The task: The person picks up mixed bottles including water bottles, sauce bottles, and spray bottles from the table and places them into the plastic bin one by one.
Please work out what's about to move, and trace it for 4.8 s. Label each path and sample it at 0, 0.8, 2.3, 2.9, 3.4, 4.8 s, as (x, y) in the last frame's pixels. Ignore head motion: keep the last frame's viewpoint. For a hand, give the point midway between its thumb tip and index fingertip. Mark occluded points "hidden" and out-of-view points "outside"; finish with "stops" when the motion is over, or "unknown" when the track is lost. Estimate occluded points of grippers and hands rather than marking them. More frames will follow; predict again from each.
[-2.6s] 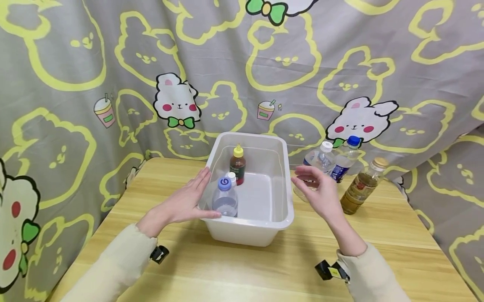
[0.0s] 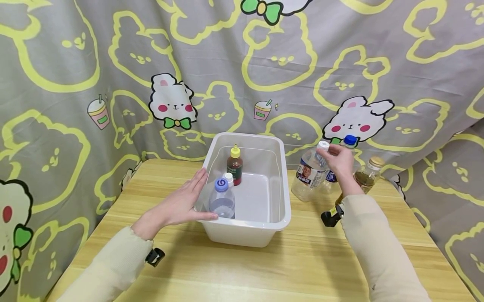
clear white-capped bottle with portrait label: (309, 172) (313, 157) (287, 122) (265, 130) (259, 145) (256, 164)
right hand: (324, 147) (328, 128) (298, 82) (272, 94) (265, 115) (262, 139)

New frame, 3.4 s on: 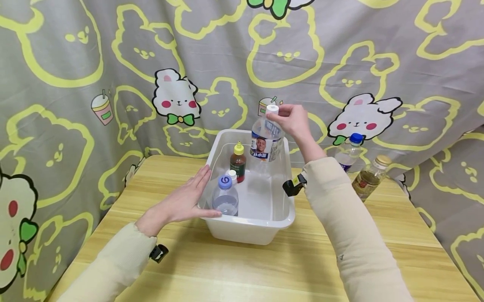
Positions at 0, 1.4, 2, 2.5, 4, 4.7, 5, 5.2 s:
clear white-capped bottle with portrait label: (264, 143) (261, 162) stops
right hand: (271, 112) (267, 136) (267, 136) (269, 130) (308, 144) (346, 159) (361, 166) (372, 169)

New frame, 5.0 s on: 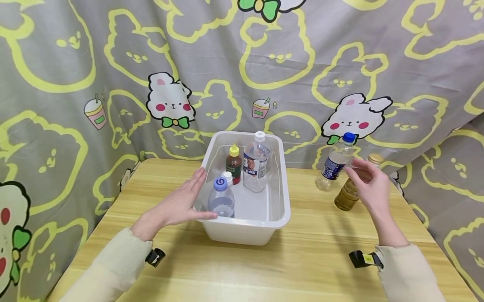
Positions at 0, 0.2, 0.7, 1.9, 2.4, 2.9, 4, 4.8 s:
gold-capped bottle of amber tea: (355, 186) (355, 186) (355, 186) (356, 184) (353, 184) (345, 184) (326, 154) (304, 137)
right hand: (353, 164) (363, 168) (381, 163) (373, 164) (372, 162) (366, 158) (342, 121) (317, 105)

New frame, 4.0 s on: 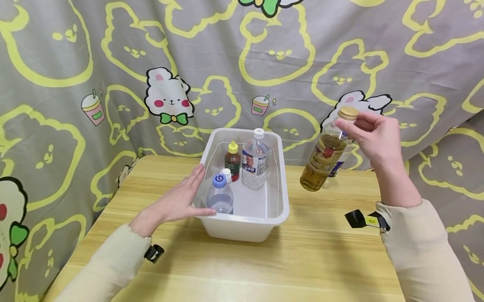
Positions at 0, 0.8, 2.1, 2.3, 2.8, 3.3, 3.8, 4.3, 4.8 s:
gold-capped bottle of amber tea: (326, 152) (304, 136) (260, 156) (260, 162) (258, 171) (257, 177) (256, 178) stops
right hand: (342, 119) (317, 102) (262, 124) (261, 131) (262, 144) (261, 151) (259, 153) (256, 155) (255, 157)

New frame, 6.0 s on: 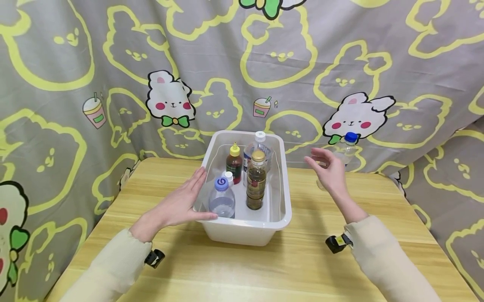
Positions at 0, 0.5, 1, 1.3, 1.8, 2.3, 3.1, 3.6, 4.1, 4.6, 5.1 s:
clear blue-capped bottle with blue label: (342, 155) (342, 155) (342, 155) (342, 155) (336, 162) (336, 163) (330, 159) (327, 153) (328, 147) hidden (280, 165)
right hand: (310, 154) (337, 153) (352, 142) (354, 137) (353, 136) (348, 137) (346, 133) (347, 123) (355, 108) (337, 107) (301, 123)

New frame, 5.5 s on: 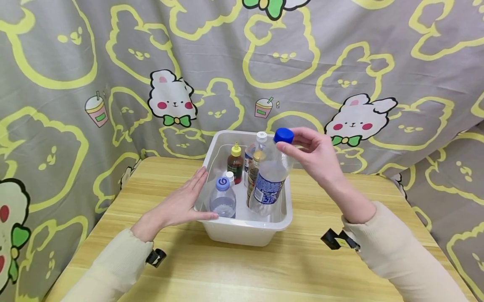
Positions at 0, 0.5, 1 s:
clear blue-capped bottle with blue label: (271, 176) (263, 190) hidden
right hand: (281, 141) (269, 160) unknown

